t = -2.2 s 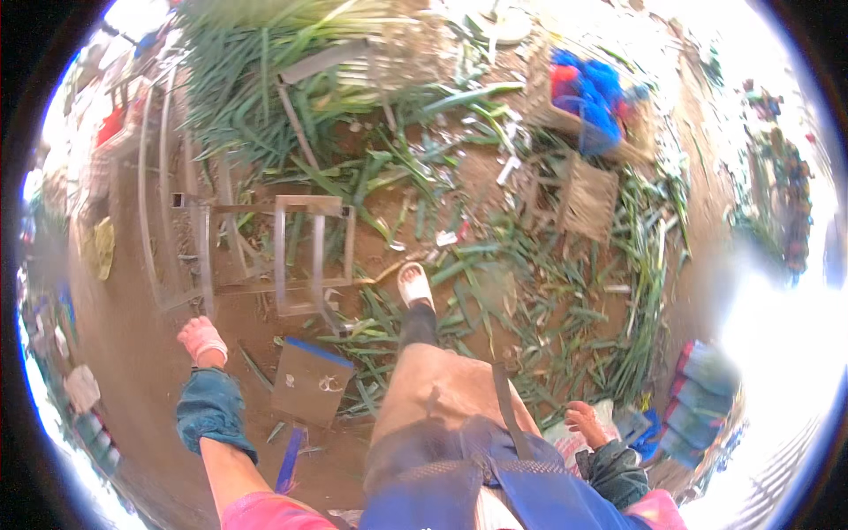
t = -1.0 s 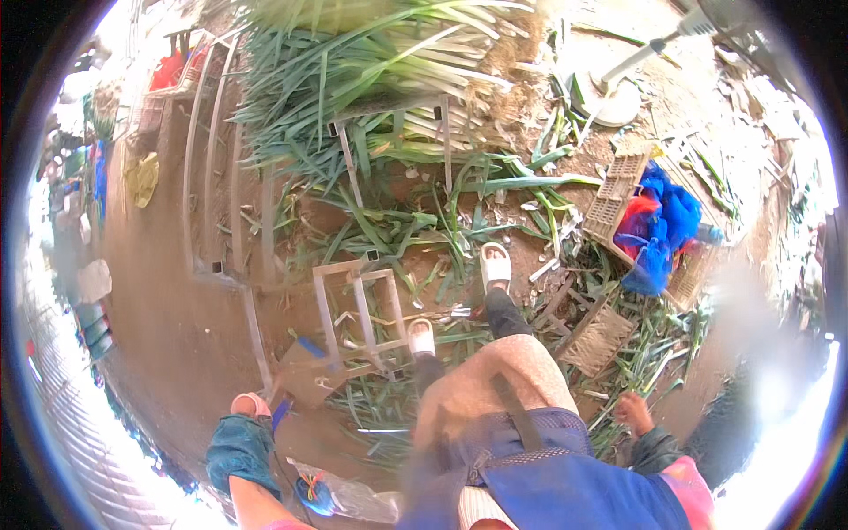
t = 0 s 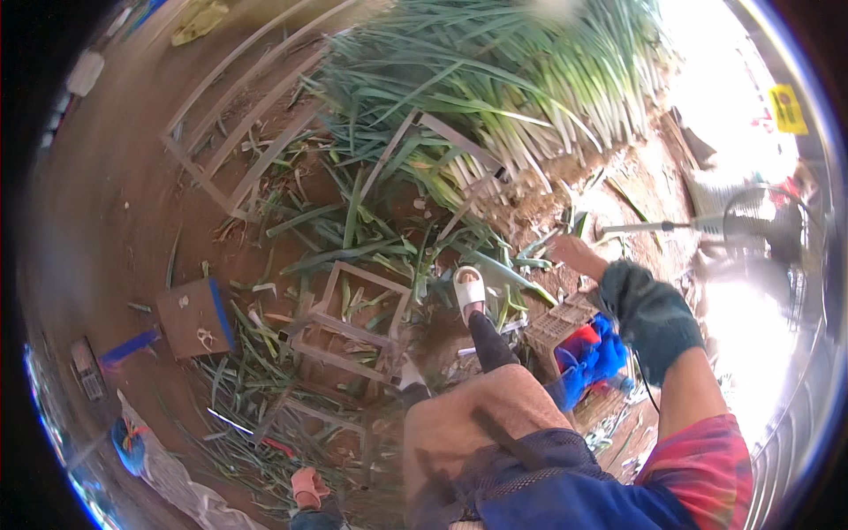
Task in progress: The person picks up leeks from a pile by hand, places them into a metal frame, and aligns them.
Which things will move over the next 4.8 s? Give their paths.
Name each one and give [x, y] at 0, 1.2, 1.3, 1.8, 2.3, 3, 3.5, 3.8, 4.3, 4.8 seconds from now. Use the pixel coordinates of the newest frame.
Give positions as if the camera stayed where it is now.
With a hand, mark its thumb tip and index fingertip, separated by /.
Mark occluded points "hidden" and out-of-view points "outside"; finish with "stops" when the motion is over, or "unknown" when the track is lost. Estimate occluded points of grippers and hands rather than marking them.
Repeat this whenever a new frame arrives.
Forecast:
metal rack with upright posts: [338, 360] [338, 359] [339, 360] [338, 361] [336, 357] [336, 359] [337, 360] [336, 359] [338, 348] [341, 319]
metal end plate with two rails: [457, 146] [476, 167] [473, 181] [477, 197] [459, 202] [429, 203] [422, 205] [388, 246] [367, 246] [378, 210]
left hand: [310, 464]/[313, 471] [380, 355]/[374, 359] [380, 354]/[375, 358] [382, 351]/[376, 356] [383, 350]/[377, 355] [385, 348]/[380, 354] [387, 347]/[382, 354] [387, 348]/[381, 354] [352, 347]/[351, 352] [354, 300]/[357, 302]
right hand: [552, 256]/[551, 250] [487, 166]/[485, 163] [483, 181]/[481, 179] [485, 202]/[489, 197] [468, 200]/[473, 197] [435, 196]/[437, 193] [431, 200]/[426, 199] [395, 242]/[395, 238] [423, 259]/[408, 241] [438, 234]/[429, 218]

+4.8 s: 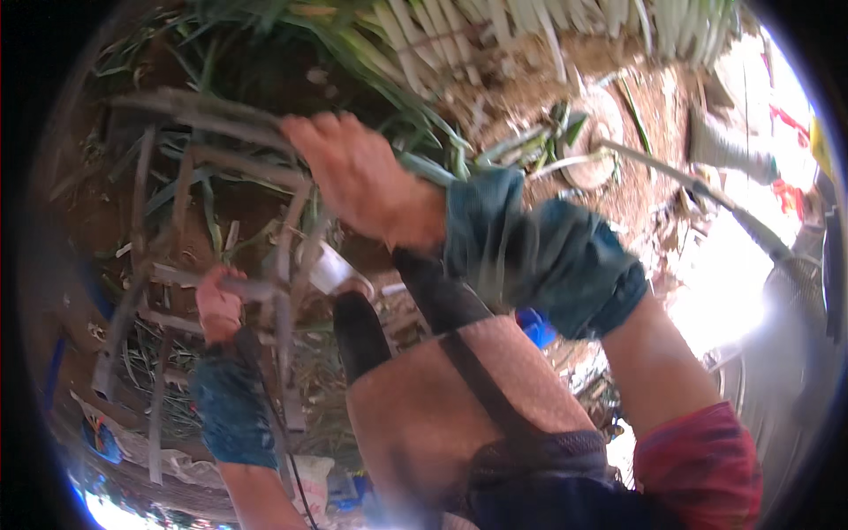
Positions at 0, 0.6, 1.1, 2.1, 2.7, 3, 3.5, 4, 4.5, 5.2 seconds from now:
metal rack with upright posts: [212, 285] [192, 207] [187, 214] [183, 224] stops
metal end plate with two rails: [212, 119] [309, 47] [374, 97] [348, 33] stops
leek with roots: hidden hidden hidden hidden outside outside outside outside outside [428, 54]
left hand: [218, 264]/[223, 264] [204, 196]/[206, 195] [224, 338]/[221, 328] [313, 292]/[312, 289] [308, 248]/[307, 245] [288, 287]/[289, 281] outside outside [479, 259]/[471, 207] [525, 201]/[516, 181]
right hand: [319, 166]/[296, 130] [488, 316]/[481, 299] [422, 356]/[415, 344] [510, 311]/[501, 297] [511, 277]/[506, 263] [524, 289]/[523, 275] [526, 261]/[529, 251] [549, 147]/[550, 122] outside outside

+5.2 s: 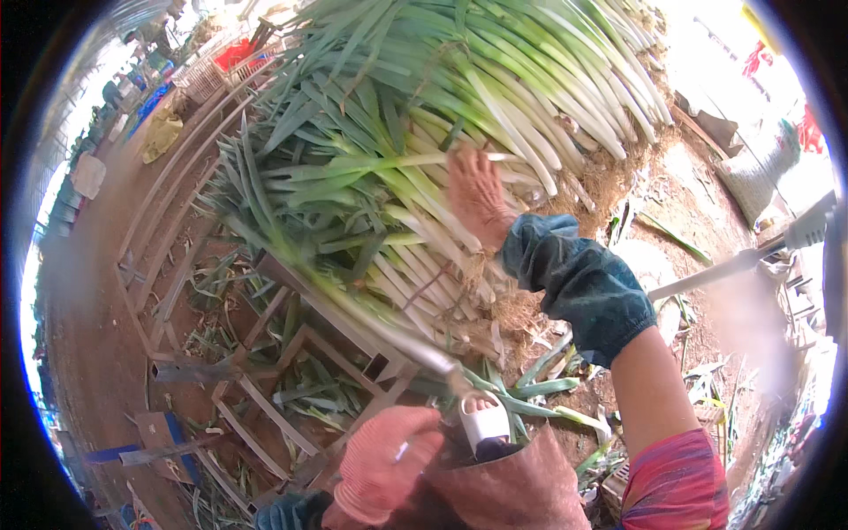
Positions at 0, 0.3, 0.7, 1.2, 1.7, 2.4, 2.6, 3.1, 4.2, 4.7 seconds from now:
leek with trimmed white end: [411, 160] [411, 160] [398, 175] [301, 109] [409, 209] [391, 253] stops
bunch of leeks: hidden hidden hidden hidden [428, 223] [428, 223] [428, 223] [411, 242] [411, 278] [467, 306]
left hand: [436, 433]/[430, 417] [444, 458]/[438, 433] [437, 471]/[432, 452] [443, 469]/[439, 449] [453, 481]/[448, 459] [456, 485]/[452, 462] [459, 484]/[456, 460] [461, 468]/[458, 453] [475, 340]/[469, 340] [531, 309]/[531, 310]
right hand: [451, 181]/[453, 153] [466, 172]/[465, 151] [461, 169]/[456, 144] [329, 160]/[346, 159] [427, 212]/[434, 192] [455, 221]/[466, 184] [438, 248]/[456, 210] [431, 282]/[426, 255] [464, 329]/[441, 307] [567, 339]/[554, 290]

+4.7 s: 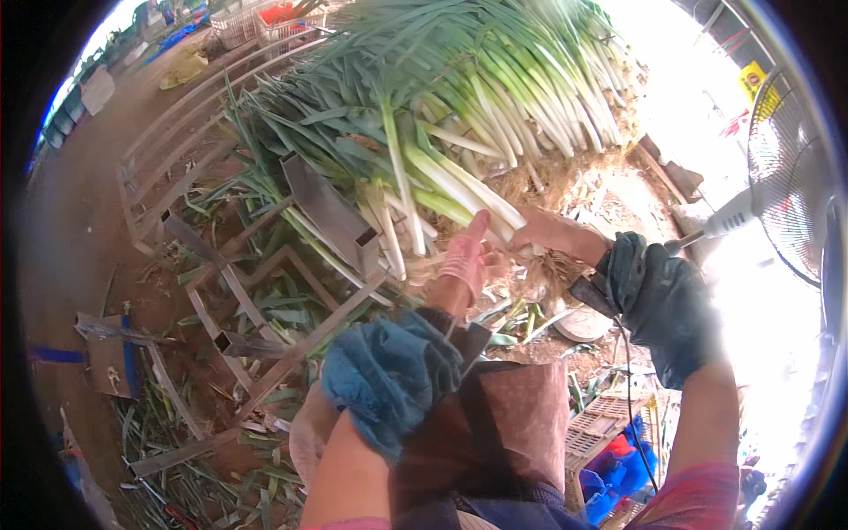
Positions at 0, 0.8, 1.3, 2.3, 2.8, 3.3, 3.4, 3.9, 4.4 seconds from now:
bunch of leeks: [448, 185] [612, 311] [542, 146] [230, 280] [240, 262] stops
leek with roots: hidden hidden hidden hidden [247, 322] [217, 295] [218, 290] [201, 299] [283, 325]
left hand: [486, 210]/[484, 232] [558, 244]/[579, 237] [68, 183]/outside [231, 327]/[224, 313] [225, 341]/[221, 333] [197, 351]/[190, 315] [198, 355]/[191, 318] [160, 350]/[164, 318] [268, 326]/[267, 305]
right hand: [510, 238]/[503, 213] [700, 481]/[711, 408] [687, 409]/[721, 322] [309, 302]/[314, 295] [292, 261]/[291, 260] [303, 200]/[316, 165] [293, 188]/[299, 157] [544, 172]/[541, 161] [319, 286]/[315, 275]

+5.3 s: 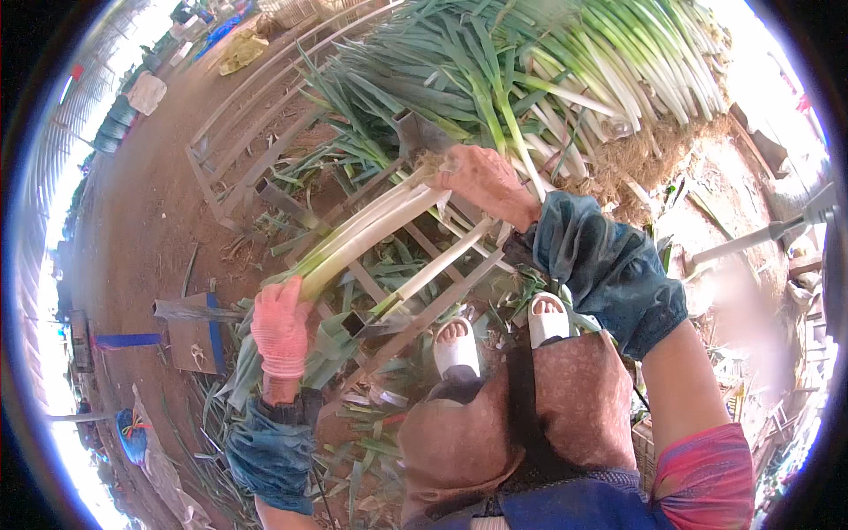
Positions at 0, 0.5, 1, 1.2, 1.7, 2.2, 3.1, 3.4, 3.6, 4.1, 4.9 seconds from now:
bunch of leeks: [347, 232] [347, 232] [347, 232] [347, 232] [347, 232] [347, 232] [347, 232] [366, 228] [371, 226] [385, 270] [397, 273]
leek with roots: [351, 248] [358, 243] [415, 249] [422, 261] [378, 242] [406, 280] [398, 280] [398, 280] [398, 280] [398, 280] hidden
leek with roots: hidden hidden hidden hidden hidden [358, 244] [394, 270] [386, 273] [387, 276] [389, 277] hidden
left hand: [304, 303]/[297, 274] [293, 311]/[285, 274] [330, 312]/[330, 275] [332, 323]/[336, 284] [335, 283]/[330, 262] [365, 294]/[359, 275] [364, 301]/[360, 290] [331, 267]/[323, 255] [331, 266]/[330, 262] [364, 256]/[356, 250] [380, 300]/[356, 286]
right hand: [435, 179]/[455, 172] [596, 165]/[592, 165] [550, 168]/[537, 180] [583, 201]/[578, 206] [611, 248]/[603, 213] [450, 267]/[441, 243] [441, 257]/[430, 231] [431, 249]/[422, 223] [431, 250]/[434, 234] [431, 242]/[424, 218] [423, 252]/[420, 226]

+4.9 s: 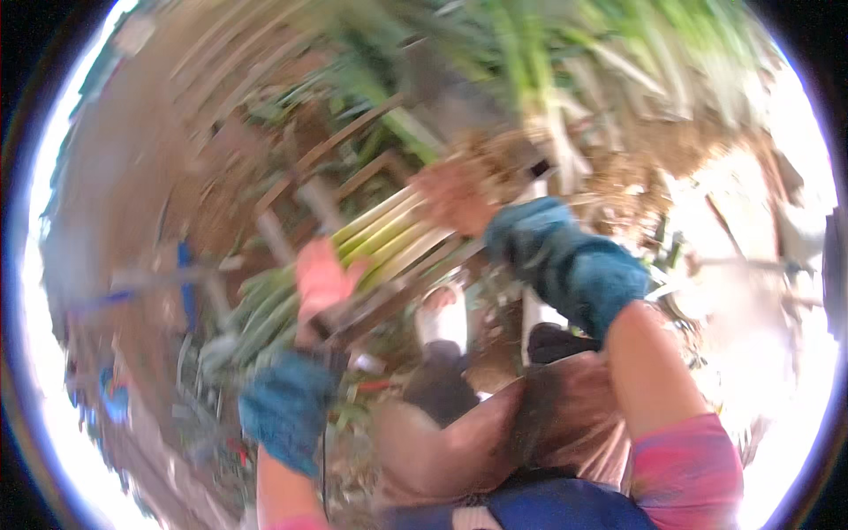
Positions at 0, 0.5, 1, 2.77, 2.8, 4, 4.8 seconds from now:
leek with trimmed white end: [556, 126] [556, 126] [556, 126] [599, 127] [598, 128] [616, 162] [651, 188]
bunch of leeks: [384, 238] [414, 216] [412, 215] [380, 224] stops
left hand: [361, 259]/[335, 240] [359, 256]/[321, 229] [356, 258]/[319, 232] [650, 190]/[633, 196] [647, 196]/[631, 200] [641, 201]/[645, 212] [681, 229]/[675, 232]
right hand: [418, 206]/[417, 175] [560, 158]/[562, 134] [535, 168]/[545, 155] [650, 237]/[635, 229] [651, 252]/[637, 242] [645, 277]/[642, 250] [678, 302]/[672, 282]

